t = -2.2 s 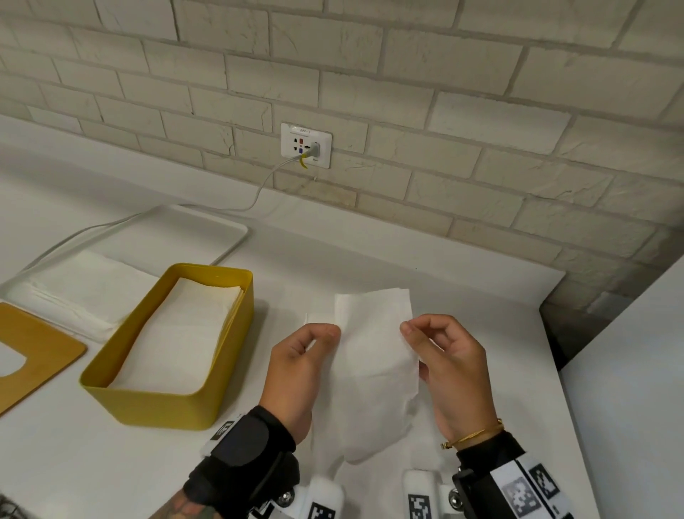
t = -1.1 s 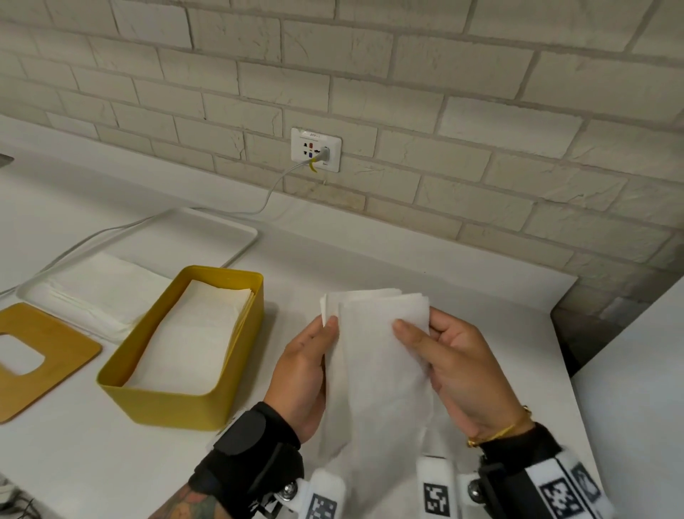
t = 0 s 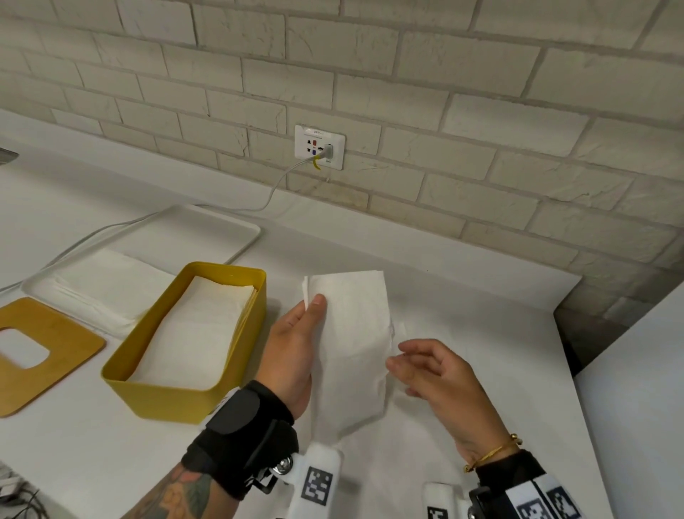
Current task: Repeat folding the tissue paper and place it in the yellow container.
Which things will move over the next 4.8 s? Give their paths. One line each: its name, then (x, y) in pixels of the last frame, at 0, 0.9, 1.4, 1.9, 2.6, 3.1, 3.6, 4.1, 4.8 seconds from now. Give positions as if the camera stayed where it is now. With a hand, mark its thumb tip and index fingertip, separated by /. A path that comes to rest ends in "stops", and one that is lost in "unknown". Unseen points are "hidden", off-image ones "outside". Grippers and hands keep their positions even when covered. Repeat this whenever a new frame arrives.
folded white tissue stack: (348, 351) (330, 365) (325, 379) (322, 383) (340, 398) (313, 381) (343, 423) (344, 426) (319, 415)
white tissue sheet: hidden (413, 381) (425, 389) (438, 397) (447, 305) (390, 385) (390, 406) (389, 412) (356, 410)
left hand: (323, 297)/(344, 298) (309, 319)/(323, 312) (302, 335)/(317, 327) (300, 336)/(314, 329) (326, 341)/(343, 337) (313, 336)/(346, 346) (347, 403)/(342, 366) (358, 414)/(340, 364) (349, 401)/(347, 367)
right hand: (390, 365)/(398, 348) (425, 384)/(428, 382) (457, 384)/(468, 381) (465, 362)/(467, 344) (492, 271)/(487, 231) (451, 357)/(451, 341) (433, 396)/(441, 368) (414, 416)/(439, 352) (404, 364)/(402, 350)

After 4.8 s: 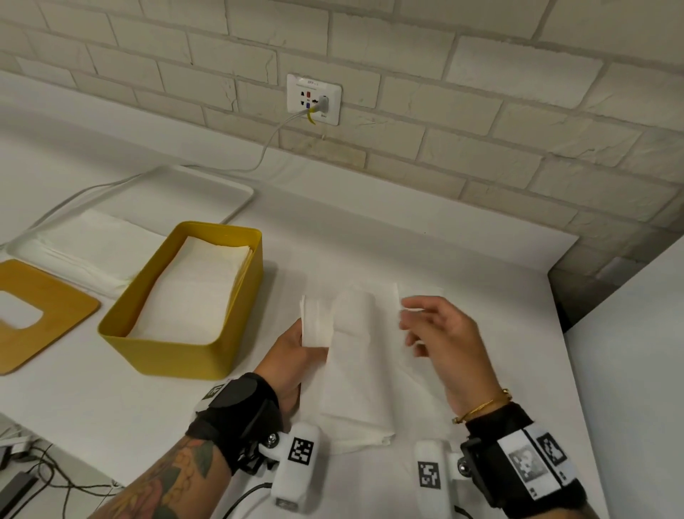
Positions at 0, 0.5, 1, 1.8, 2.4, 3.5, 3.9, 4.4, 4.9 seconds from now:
folded white tissue stack: (318, 369) (307, 354) (312, 350) (312, 346) (324, 343) (336, 355) (348, 341) (337, 309) (342, 327)
white tissue sheet: (355, 364) (347, 357) (351, 362) (355, 358) (361, 351) (369, 301) (354, 336) (337, 309) (342, 326)
left hand: (348, 355)/(345, 324) (340, 353)/(343, 320) (323, 322)/(336, 317) (321, 301)/(343, 301) (350, 320)/(352, 303) (307, 274)/(340, 279) (298, 274)/(334, 279) (320, 261)/(337, 262) (329, 272)/(344, 273)
right hand: (403, 319)/(400, 305) (376, 327)/(376, 332) (384, 315)/(376, 321) (372, 322)/(382, 324) (404, 282)/(392, 291) (398, 293)/(396, 288) (385, 321)/(381, 314) (362, 372)/(371, 358) (366, 254)/(360, 259)

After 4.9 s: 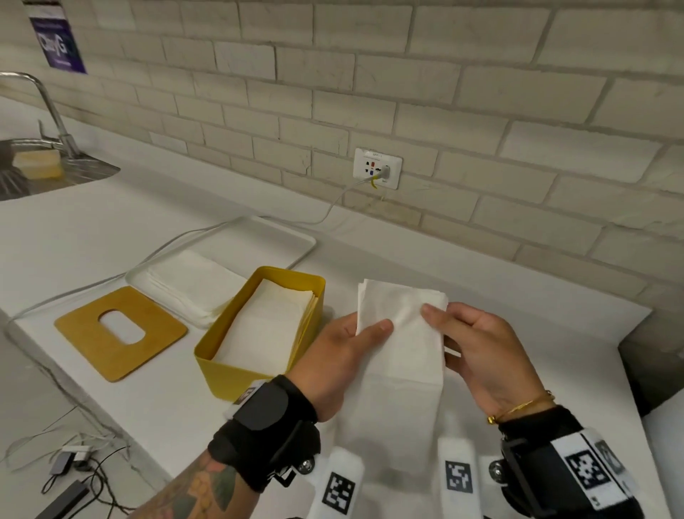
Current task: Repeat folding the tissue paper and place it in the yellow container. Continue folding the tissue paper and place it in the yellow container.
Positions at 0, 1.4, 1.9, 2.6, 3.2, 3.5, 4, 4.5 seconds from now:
folded white tissue stack: (398, 375) (272, 325) (262, 313) (272, 330) (258, 323) stops
white tissue sheet: (398, 375) (269, 323) (256, 310) (267, 327) (256, 321) hidden hidden hidden
white tissue sheet: hidden hidden hidden hidden hidden (431, 440) (431, 440) (444, 427)
left hand: (389, 322)/(401, 324) (219, 343)/(229, 350) (281, 272)/(295, 281) (295, 293)/(301, 292) (300, 294)/(304, 296) (365, 308)/(380, 303) (414, 456)/(413, 405) (392, 390)/(394, 363)
right hand: (423, 309)/(417, 313) (298, 282)/(303, 271) (188, 363)/(221, 346) (202, 384)/(229, 367) (219, 358)/(233, 339) (431, 338)/(430, 333) (492, 433)/(498, 408) (506, 402)/(502, 394)

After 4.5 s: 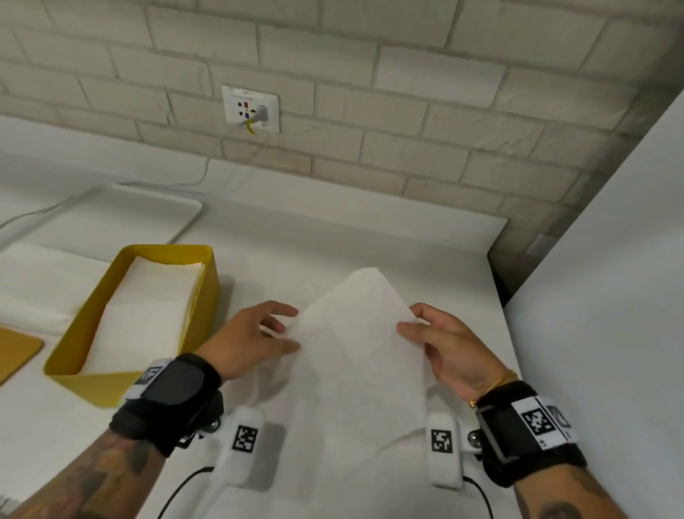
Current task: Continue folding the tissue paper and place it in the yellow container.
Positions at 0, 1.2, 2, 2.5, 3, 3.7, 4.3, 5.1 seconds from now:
white tissue sheet: (361, 358) (314, 376) (281, 366) (276, 364) (291, 378) (296, 380) (287, 380) (350, 420)
white tissue sheet: (364, 313) (364, 313) (364, 313) (386, 355) (437, 342) (445, 307) (417, 396) (425, 311)
left hand: (299, 344)/(299, 318) (270, 316)/(310, 329) (255, 321)/(278, 317) (250, 320)/(271, 318) (264, 333)/(284, 326) (269, 333)/(288, 327) (267, 333)/(285, 329) (312, 349)/(339, 360)
right hand: (398, 328)/(396, 322) (305, 367)/(313, 344) (424, 382)/(419, 381) (420, 375)/(427, 377) (442, 307)/(442, 289) (488, 278)/(480, 270) (459, 349)/(462, 352) (473, 310)/(453, 288)

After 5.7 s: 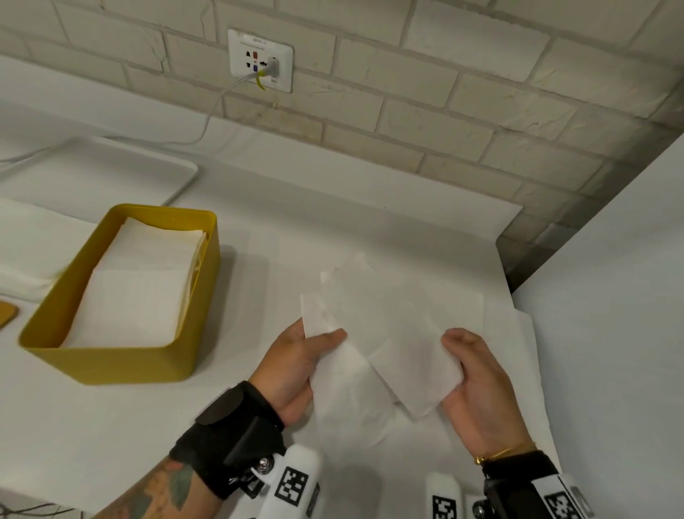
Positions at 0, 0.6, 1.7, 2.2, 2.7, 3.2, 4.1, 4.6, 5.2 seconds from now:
white tissue sheet: (344, 391) (331, 384) (349, 353) (342, 325) (341, 329) (340, 340) (352, 341) (345, 333) (344, 339)
white tissue sheet: (393, 334) (366, 337) (352, 350) (339, 325) (338, 329) (339, 341) hidden hidden hidden
white tissue sheet: (460, 305) (460, 305) (460, 305) (460, 305) (467, 329) (462, 244) (353, 329) (342, 320) (342, 330)
left hand: (345, 338)/(355, 320) (343, 323)/(353, 309) (313, 269)/(348, 288) (329, 287)/(342, 284) (328, 290)/(340, 287) (326, 299)/(335, 299) (319, 283)/(352, 295) (323, 282)/(343, 288) (318, 283)/(340, 290)
right hand: (440, 338)/(441, 332) (372, 335)/(381, 307) (365, 327)/(350, 320) (476, 308)/(482, 318) (476, 326)/(489, 316) (461, 253)/(465, 212) (374, 293)/(383, 310) (375, 308)/(371, 310) (375, 328)/(379, 321)

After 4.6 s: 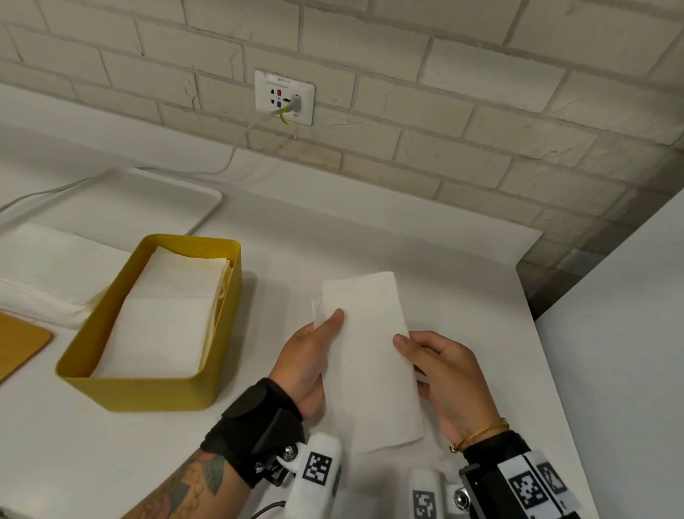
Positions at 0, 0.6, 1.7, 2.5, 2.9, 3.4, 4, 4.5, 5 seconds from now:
white tissue sheet: (366, 364) (364, 370) (362, 362) (358, 364) (287, 361) (206, 313) (174, 310) (138, 307) (165, 323)
white tissue sheet: (370, 362) (369, 370) (359, 362) (367, 380) (289, 387) (163, 322) (87, 290) (33, 287) (96, 312)
left hand: (344, 312)/(364, 318) (339, 313)/(361, 320) (346, 316)/(358, 322) (346, 310)/(363, 315) (253, 279)/(278, 290) (189, 298)/(186, 260) (120, 324)/(144, 280) (198, 260)/(221, 264) (201, 292)/(211, 281)
right hand: (397, 339)/(392, 341) (396, 359)/(400, 352) (375, 355)/(378, 355) (406, 273)/(391, 293) (344, 465)/(348, 437) (234, 235)/(237, 238) (206, 257)/(220, 248) (62, 358)/(105, 333) (84, 413)/(134, 380)

